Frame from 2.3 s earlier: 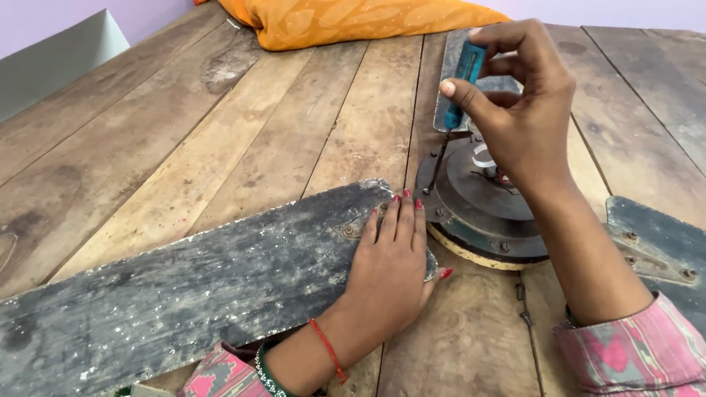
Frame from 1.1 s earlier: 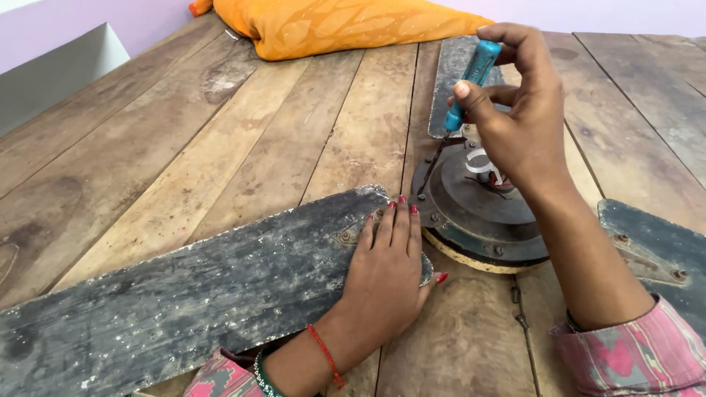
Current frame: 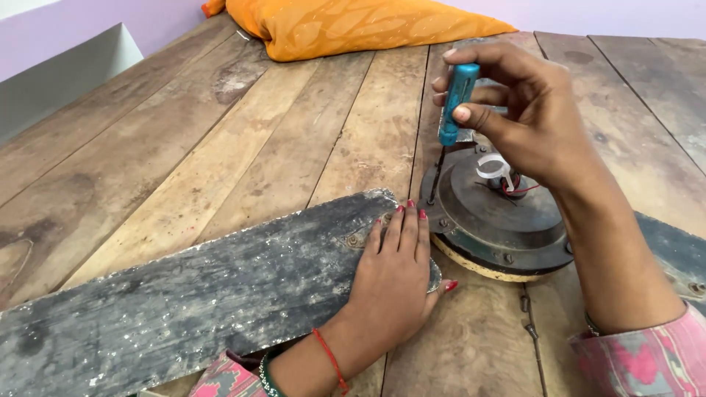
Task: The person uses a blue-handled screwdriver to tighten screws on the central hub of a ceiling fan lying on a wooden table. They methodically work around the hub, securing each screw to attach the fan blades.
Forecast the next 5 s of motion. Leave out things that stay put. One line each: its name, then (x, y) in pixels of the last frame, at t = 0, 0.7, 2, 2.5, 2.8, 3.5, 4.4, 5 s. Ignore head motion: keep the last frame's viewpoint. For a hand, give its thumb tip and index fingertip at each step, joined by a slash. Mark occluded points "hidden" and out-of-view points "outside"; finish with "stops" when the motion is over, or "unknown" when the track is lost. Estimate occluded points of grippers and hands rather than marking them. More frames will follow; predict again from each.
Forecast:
right hand: (453, 113)/(450, 59) (471, 102)/(461, 61) (474, 96)/(473, 58) (458, 95)/(469, 53) (467, 95)/(461, 49) (476, 93)/(475, 48) (449, 111)/(462, 51) (433, 110)/(436, 65)

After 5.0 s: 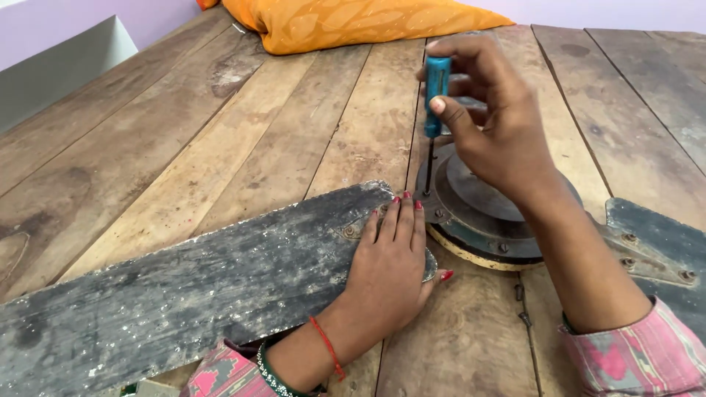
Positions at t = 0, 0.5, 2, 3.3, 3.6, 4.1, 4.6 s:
blue-handled screwdriver: (434, 124) (454, 122) (464, 100) (499, 181) stops
right hand: (430, 103)/(433, 57) (445, 70)/(475, 64) (484, 58)/(491, 17) (437, 195)/(430, 184) (421, 198)/(440, 182) (429, 195)/(425, 178) (430, 191)/(428, 177)

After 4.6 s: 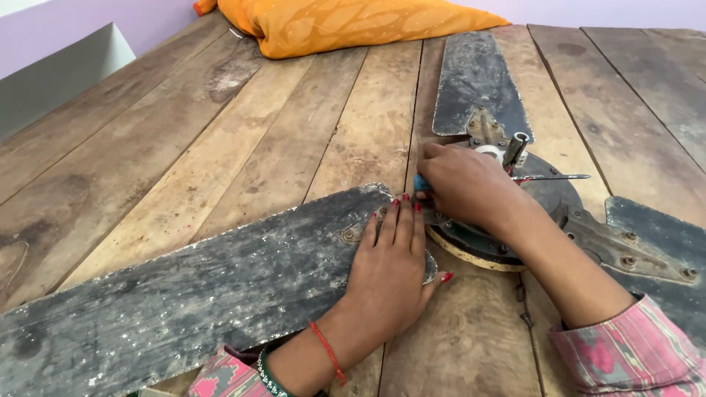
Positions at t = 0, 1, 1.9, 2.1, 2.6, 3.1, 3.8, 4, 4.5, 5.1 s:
blue-handled screwdriver: (500, 180) (503, 181) (498, 172) (498, 177) (497, 171) (495, 175) (505, 177) (502, 176) (505, 174) (595, 284)
right hand: (430, 193)/(428, 178) (431, 192)/(433, 173) (439, 189)/(423, 177) (442, 194)/(426, 180) (435, 185)/(416, 184) (437, 184)/(421, 181) (434, 193)/(428, 177) (441, 185)/(423, 179) (440, 187)/(427, 170) (538, 318)/(515, 296)

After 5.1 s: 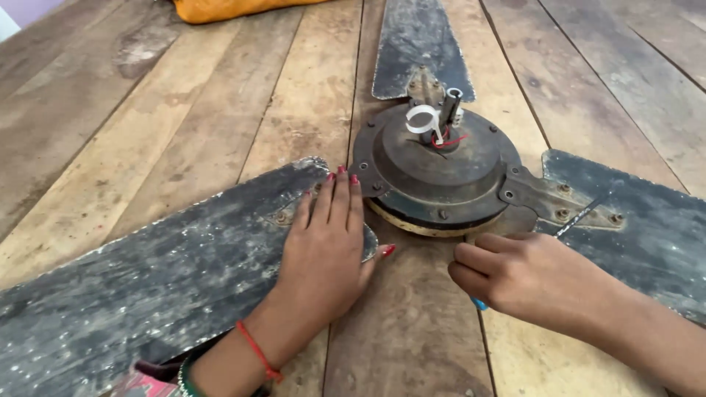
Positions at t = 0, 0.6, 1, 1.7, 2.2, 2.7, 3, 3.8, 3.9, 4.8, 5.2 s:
blue-handled screwdriver: (543, 247) (550, 239) (529, 231) (422, 96) (436, 100) (438, 102) (441, 101) (442, 95) (443, 94) (425, 99) (423, 102)
right hand: (491, 286)/(468, 267) (493, 274)/(478, 265) (478, 273)/(463, 259) (388, 33)/(421, 63) (423, 39)/(436, 58) (420, 38)/(441, 61) (429, 28)/(446, 59) (436, 21)/(448, 54) (430, 26)/(447, 54) (386, 65)/outside (388, 71)/(448, 25)

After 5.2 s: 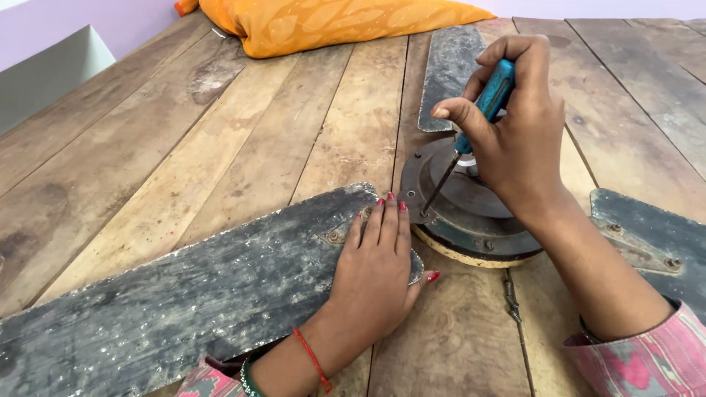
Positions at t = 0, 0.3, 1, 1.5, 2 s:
blue-handled screwdriver: (467, 138) (466, 137) (452, 131) (444, 136) (458, 136)
right hand: (435, 109)/(493, 72) (431, 107)/(495, 67) (428, 82)/(460, 29) (436, 92)/(458, 65) (460, 84)/(481, 58)

